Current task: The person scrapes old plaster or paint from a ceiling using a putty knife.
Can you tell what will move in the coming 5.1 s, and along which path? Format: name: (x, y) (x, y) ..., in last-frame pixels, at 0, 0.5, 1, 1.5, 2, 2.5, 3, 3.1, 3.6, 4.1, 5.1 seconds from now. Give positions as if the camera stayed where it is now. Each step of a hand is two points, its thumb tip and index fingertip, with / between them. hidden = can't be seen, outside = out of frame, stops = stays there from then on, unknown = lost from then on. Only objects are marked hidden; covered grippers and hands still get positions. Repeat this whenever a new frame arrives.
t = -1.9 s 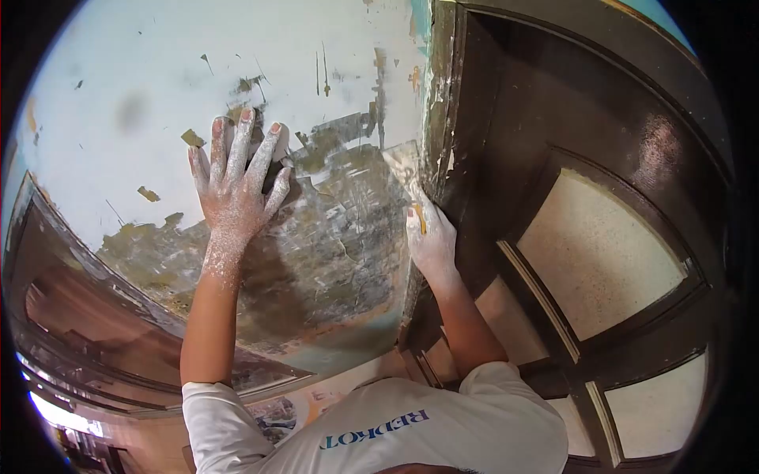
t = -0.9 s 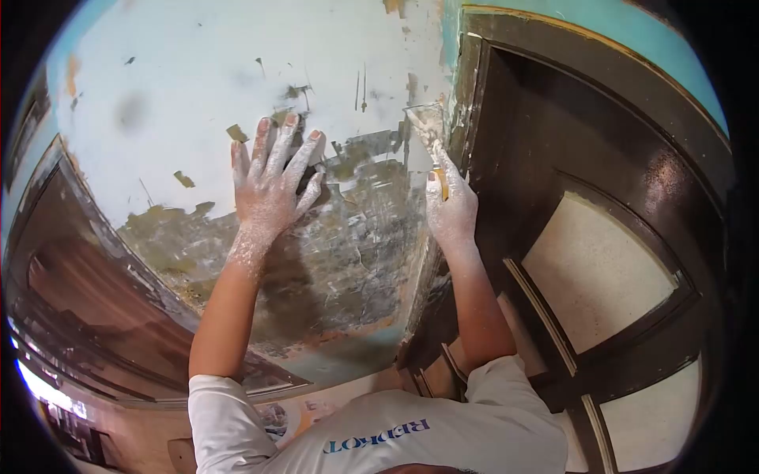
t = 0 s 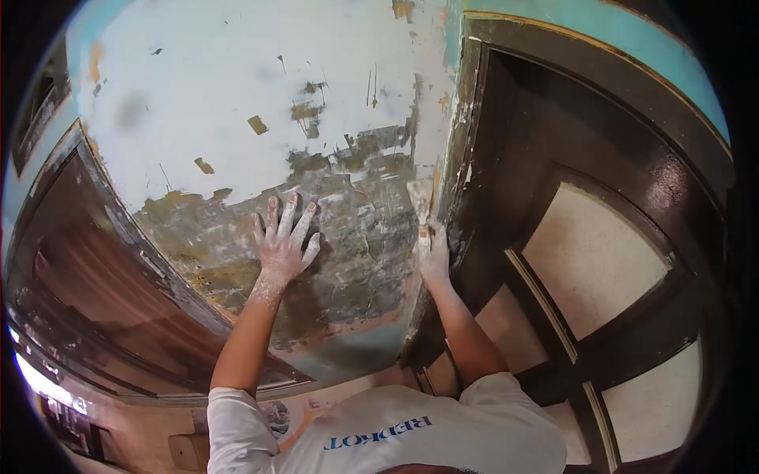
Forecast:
putty knife with yellow handle: (422, 211) (409, 210) (386, 218) (379, 259) (400, 259) (402, 256) (398, 256) (394, 248) (372, 254) (367, 245) (373, 244)
right hand: (425, 230)/(421, 224) (408, 223)/(405, 226) (386, 236)/(385, 243) (379, 273)/(375, 276) (400, 269)/(397, 272) (400, 264)/(398, 267) (397, 267)/(396, 268) (393, 260)/(392, 262) (375, 267)/(375, 268) (370, 262)/(372, 264) (377, 258)/(379, 259)

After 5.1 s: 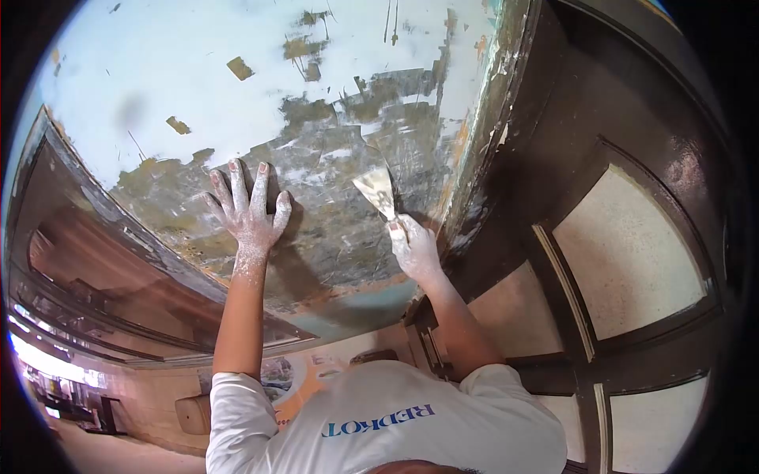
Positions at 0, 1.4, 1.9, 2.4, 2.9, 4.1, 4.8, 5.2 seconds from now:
putty knife with yellow handle: (385, 207) (356, 200) (394, 174) (397, 185) (412, 146) (426, 146) (412, 162) (412, 151)
right hand: (390, 224)/(392, 225) (358, 221)/(358, 224) (397, 195)/(392, 200) (398, 200)/(397, 203) (413, 172)/(404, 180) (428, 166)/(420, 174) (416, 179)/(414, 186) (417, 167)/(410, 177)

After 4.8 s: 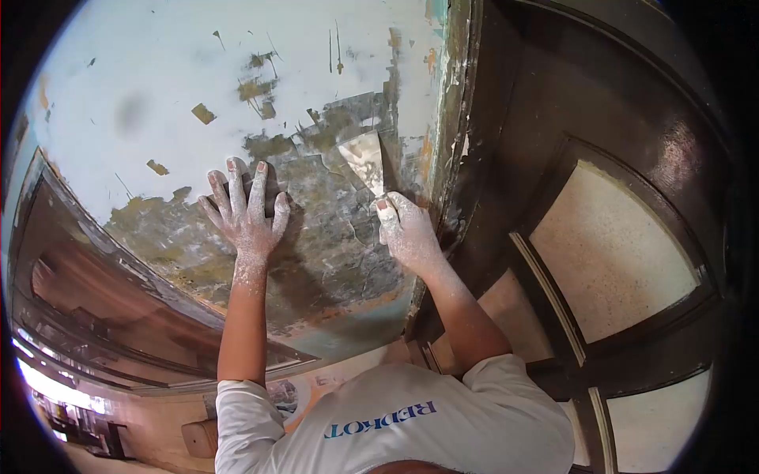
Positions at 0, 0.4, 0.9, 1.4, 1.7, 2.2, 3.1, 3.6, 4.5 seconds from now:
putty knife with yellow handle: (375, 184) (373, 173) (412, 203) (414, 200) (417, 132) (418, 137) (372, 238) (339, 243) (339, 214)
right hand: (378, 201)/(380, 207) (377, 188)/(375, 199) (417, 223)/(408, 221) (416, 214)/(404, 218) (421, 156)/(409, 164) (420, 161)/(408, 172) (371, 250)/(368, 262) (343, 257)/(349, 259) (358, 222)/(369, 209)

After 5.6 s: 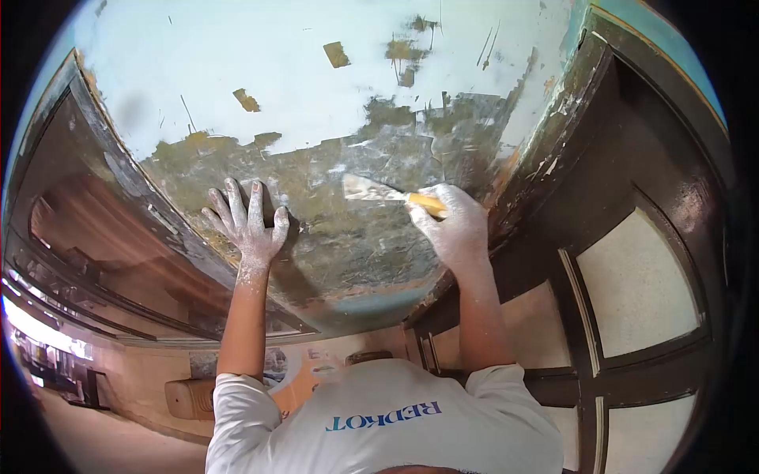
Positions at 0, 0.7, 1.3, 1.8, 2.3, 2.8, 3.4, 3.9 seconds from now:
putty knife with yellow handle: (393, 196) (415, 180) (388, 184) (321, 239) (310, 238) (312, 244) (322, 257) (317, 253)
left hand: (280, 205)/(257, 179) (278, 208)/(258, 183) (279, 209)/(259, 184) (237, 218)/(217, 195) (244, 225)/(226, 203) stops
right hand: (419, 208)/(430, 196) (434, 195)/(447, 188) (411, 199)/(422, 191) (319, 258)/(324, 257) (305, 254)/(308, 255) (310, 260)/(310, 262) (320, 270)/(321, 275) (316, 268)/(317, 271)

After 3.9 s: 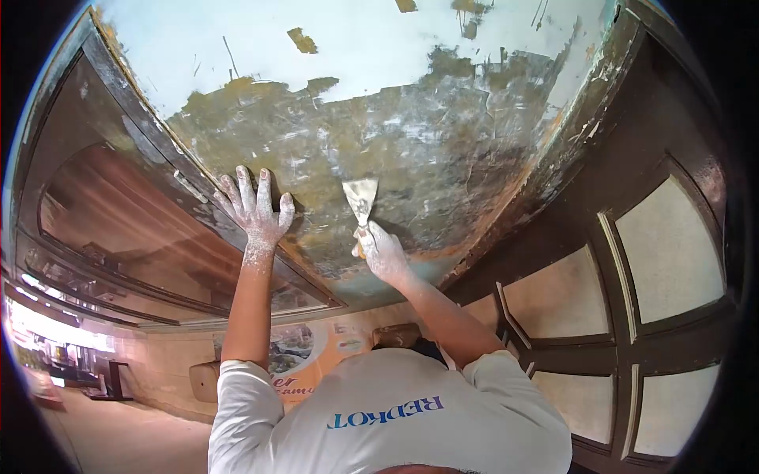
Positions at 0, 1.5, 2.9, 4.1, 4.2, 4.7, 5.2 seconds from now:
putty knife with yellow handle: (362, 216) (455, 198) (494, 221) (501, 206) (516, 177) (520, 186) (536, 159)
left hand: (285, 192)/(262, 166) (375, 195)/(347, 158) (445, 166)/(446, 117) (442, 205)/(458, 171) unknown
right hand: (362, 232)/(361, 235) (458, 210)/(454, 214) (494, 228)/(486, 233) (501, 218)/(492, 225) (517, 193)/(508, 200) (521, 201)/(512, 209) (537, 182)/(533, 174)

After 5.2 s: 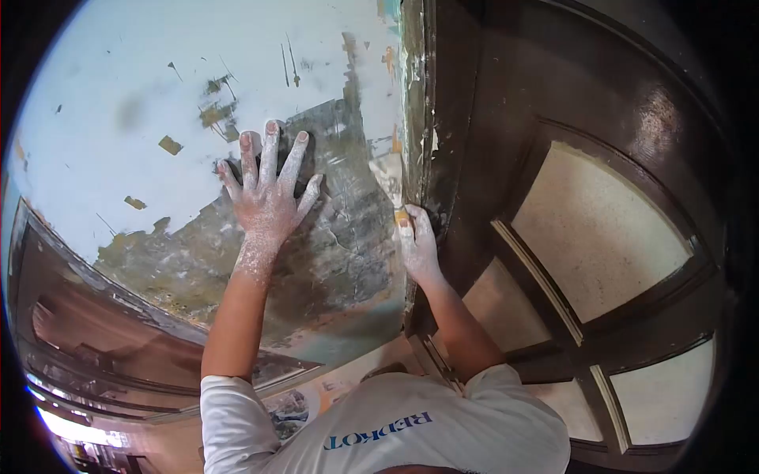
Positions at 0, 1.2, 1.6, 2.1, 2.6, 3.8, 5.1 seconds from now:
putty knife with yellow handle: (395, 194) (369, 217) (300, 217) (253, 223) (208, 198) (177, 211) (333, 140)
left hand: (313, 175)/(302, 133) (302, 235)/(293, 205) (210, 233)/(183, 205) (181, 263)/(154, 247) (186, 264)/(161, 246) (189, 269)/(166, 249) (207, 225)/(189, 197)
right hand: (400, 219)/(398, 211) (368, 244)/(371, 220) (302, 251)/(302, 217) (258, 258)/(255, 223) (222, 242)/(216, 204) (195, 254)/(185, 217) (324, 183)/(340, 146)

